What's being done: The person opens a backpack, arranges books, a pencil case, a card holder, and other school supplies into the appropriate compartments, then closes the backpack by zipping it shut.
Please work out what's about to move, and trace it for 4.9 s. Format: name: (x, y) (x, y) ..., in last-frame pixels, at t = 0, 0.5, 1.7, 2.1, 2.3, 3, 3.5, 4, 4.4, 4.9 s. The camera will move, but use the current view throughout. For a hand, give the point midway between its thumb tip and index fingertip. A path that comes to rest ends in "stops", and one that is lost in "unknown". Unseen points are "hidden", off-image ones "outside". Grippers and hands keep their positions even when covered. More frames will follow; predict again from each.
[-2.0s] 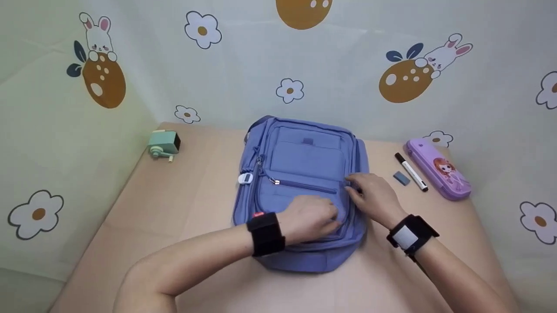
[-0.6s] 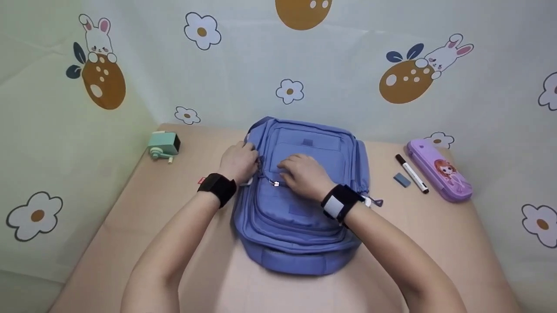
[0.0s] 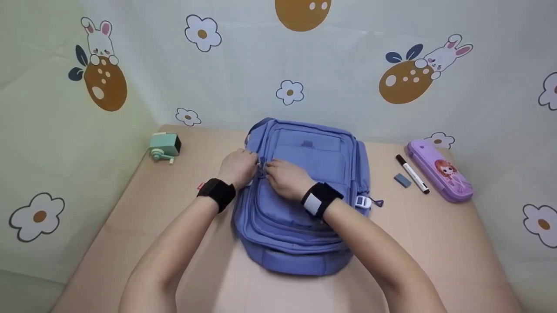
left hand: (251, 165) (247, 170) (246, 183) (246, 183) (246, 183) (243, 198) (245, 197) (244, 198) (243, 203) (241, 221)
right hand: (262, 174) (263, 176) (256, 196) (253, 217) (256, 231) (259, 226) (281, 236) (299, 243) (301, 235) (302, 232)

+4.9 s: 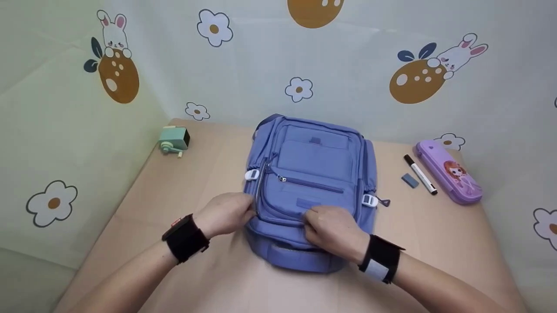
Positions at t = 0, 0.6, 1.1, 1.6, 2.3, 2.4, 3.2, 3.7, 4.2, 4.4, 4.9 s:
left hand: (248, 215) (263, 226) (262, 226) (273, 231) (306, 241) (306, 241) (305, 241) (320, 243) (329, 244) (320, 236) (287, 235)
right hand: (308, 228) (310, 234) (342, 239) (342, 237) (342, 235) (342, 235) (353, 218) stops

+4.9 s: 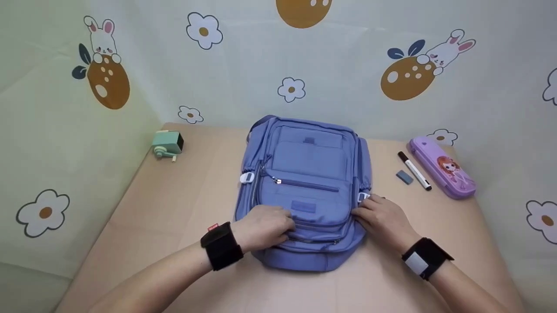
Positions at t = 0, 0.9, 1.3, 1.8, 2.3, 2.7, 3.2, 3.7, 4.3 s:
left hand: (283, 236) (280, 233) (280, 234) (280, 234) (279, 234) (291, 238) (310, 238) stops
right hand: (350, 216) (314, 242) (329, 247) (343, 241) (354, 221) (352, 228) (357, 225) (359, 217) (361, 201)

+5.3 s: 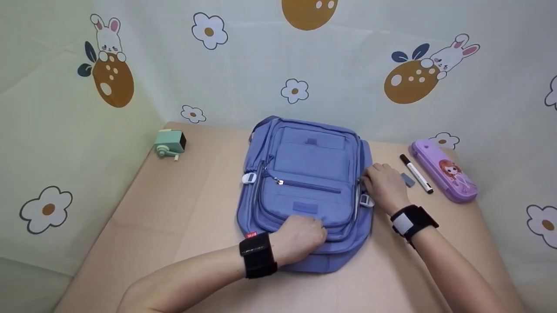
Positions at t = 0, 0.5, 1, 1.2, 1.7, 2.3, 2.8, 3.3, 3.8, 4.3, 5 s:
left hand: (311, 240) (310, 233) (321, 209) (325, 203) (297, 180) (262, 165) (277, 163) (272, 166) stops
right hand: (361, 179) (356, 190) (345, 183) (340, 178) (337, 181) (342, 174) (341, 168) (343, 170) (362, 170) (424, 163) (446, 178)

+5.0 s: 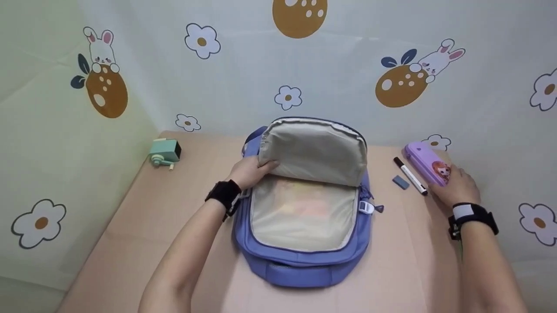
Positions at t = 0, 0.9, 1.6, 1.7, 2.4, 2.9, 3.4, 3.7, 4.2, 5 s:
purple cartoon pencil case: (436, 170) (437, 145) (329, 186) (317, 201) (322, 194) (329, 186) (332, 185) stops
left hand: (266, 170) (266, 169) (267, 168) (268, 167) (271, 159) (271, 161) stops
right hand: (439, 179) (442, 159) (348, 195) (331, 207) (325, 204) (325, 199) (316, 201) (319, 196) (359, 165) (344, 164)

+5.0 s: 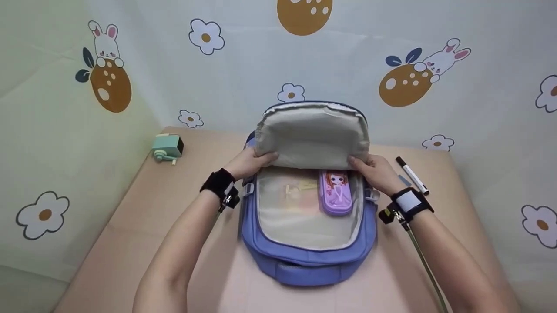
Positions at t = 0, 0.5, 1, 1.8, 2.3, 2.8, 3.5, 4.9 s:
mint green crank pencil sharpener: (167, 148) (167, 148) (167, 148) (168, 144) (171, 144) (192, 150) (220, 167) (254, 184)
left hand: (273, 161) (269, 158) (236, 151) (180, 148) (175, 150) (194, 157) (218, 175) (251, 184)

